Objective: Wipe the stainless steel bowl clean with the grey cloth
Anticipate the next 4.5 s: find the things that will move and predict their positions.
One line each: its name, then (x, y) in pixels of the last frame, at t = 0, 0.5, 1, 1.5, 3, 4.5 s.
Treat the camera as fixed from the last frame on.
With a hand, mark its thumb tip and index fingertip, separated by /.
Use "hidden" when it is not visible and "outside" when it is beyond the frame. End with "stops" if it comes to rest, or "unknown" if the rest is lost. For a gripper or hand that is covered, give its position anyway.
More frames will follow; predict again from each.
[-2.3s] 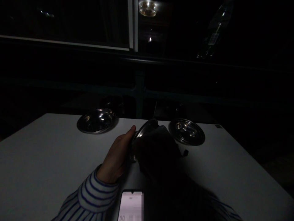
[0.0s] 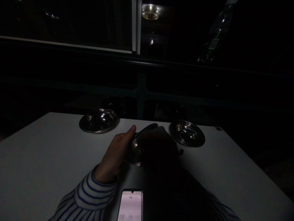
stainless steel bowl: (143, 144) (143, 141) (144, 145) (145, 147) (146, 150) (148, 150)
grey cloth: (158, 143) (156, 142) (159, 143) (161, 145) (166, 148) (165, 147)
left hand: (139, 127)/(142, 143) (139, 128)/(141, 142) (142, 132)/(147, 143) (138, 126)/(138, 146) (135, 125)/(137, 147) (137, 126)/(138, 150)
right hand: (145, 156)/(141, 142) (142, 159)/(137, 148) (143, 158)/(141, 143) (145, 158)/(144, 142) (155, 148)/(152, 135) (152, 149)/(148, 138)

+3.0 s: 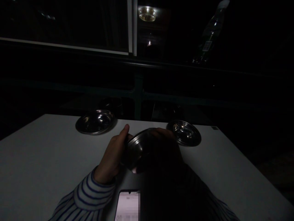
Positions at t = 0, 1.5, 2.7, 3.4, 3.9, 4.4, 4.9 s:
stainless steel bowl: (142, 150) (144, 150) (142, 151) (141, 148) (140, 142) (141, 143) (142, 146)
grey cloth: (162, 147) (161, 147) (155, 143) (156, 143) (154, 140) (157, 139) (156, 142)
left hand: (131, 126)/(134, 148) (133, 127)/(134, 150) (131, 126)/(134, 148) (131, 126)/(134, 146) (134, 129)/(138, 141) (138, 135)/(139, 144) (135, 129)/(135, 144)
right hand: (152, 148)/(148, 135) (148, 149)/(144, 139) (136, 165)/(133, 150) (139, 160)/(135, 148) (138, 163)/(133, 149) (140, 161)/(134, 148) (145, 156)/(138, 145)

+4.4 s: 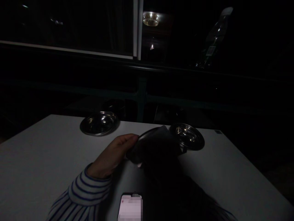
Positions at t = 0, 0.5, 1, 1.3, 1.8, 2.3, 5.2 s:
stainless steel bowl: (145, 145) (146, 149) (148, 149) (151, 150) (150, 150) (148, 148) (145, 142)
grey cloth: (161, 142) (160, 146) (161, 145) (161, 144) (162, 144) (166, 149) (163, 142)
left hand: (142, 138)/(143, 147) (139, 132)/(139, 146) (138, 132)/(137, 150) (140, 132)/(141, 152) (138, 130)/(141, 151) (145, 136)/(144, 142) (134, 131)/(135, 145)
right hand: (144, 163)/(138, 150) (148, 159)/(142, 148) (150, 156)/(147, 143) (144, 156)/(142, 145) (143, 157)/(140, 146) (155, 151)/(152, 139) (152, 156)/(149, 142)

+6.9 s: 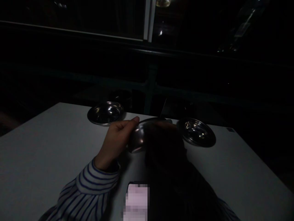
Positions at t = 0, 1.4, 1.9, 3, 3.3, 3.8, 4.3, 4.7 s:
stainless steel bowl: (146, 136) (148, 135) (149, 134) (152, 128) (153, 126) (150, 134) (151, 136) (152, 136)
grey cloth: (164, 136) (162, 134) (165, 134) (168, 130) (165, 129) (166, 136) stops
left hand: (137, 118)/(133, 136) (136, 114)/(133, 137) (136, 115)/(136, 135) (147, 124)/(153, 127) (145, 127)/(150, 126) (143, 121)/(143, 134) (142, 120)/(142, 133) (140, 117)/(142, 136)
right hand: (153, 140)/(150, 129) (152, 139)/(149, 129) (152, 140)/(150, 128) (161, 134)/(160, 123) (151, 144)/(146, 131) (158, 139)/(156, 128) (160, 136)/(156, 127) (160, 134)/(156, 126)

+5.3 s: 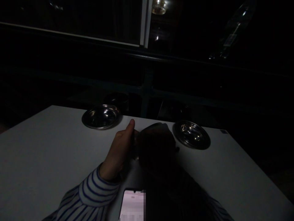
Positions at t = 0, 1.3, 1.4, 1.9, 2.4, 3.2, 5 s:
grey cloth: (158, 138) (165, 139) (164, 140) (163, 135) (168, 135) (162, 136) (162, 137)
left hand: (136, 120)/(140, 142) (133, 120)/(133, 142) (134, 120)/(134, 144) (132, 119)/(133, 139) (139, 120)/(150, 128) (139, 126)/(143, 130) (140, 125)/(137, 141)
right hand: (143, 147)/(141, 137) (156, 143)/(152, 131) (148, 149)/(142, 137) (146, 149)/(142, 138) (169, 132)/(163, 123) (162, 134)/(157, 127) (147, 145)/(143, 137)

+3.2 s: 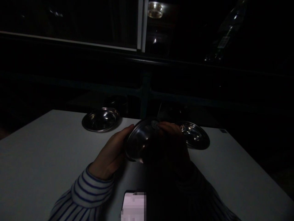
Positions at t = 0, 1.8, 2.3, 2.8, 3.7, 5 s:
stainless steel bowl: (144, 141) (150, 139) (147, 140) (144, 139) (152, 145) (142, 136)
grey cloth: (160, 138) (160, 138) (158, 137) (155, 139) (165, 138) (158, 137)
left hand: (137, 128)/(142, 132) (138, 127)/(136, 143) (129, 124)/(132, 141) (126, 123)/(129, 141) (145, 135)/(146, 140) (134, 126)/(135, 138)
right hand: (160, 135)/(155, 129) (145, 146)/(142, 138) (140, 150)/(137, 140) (133, 159)/(129, 151) (168, 127)/(162, 123) (144, 146)/(143, 135)

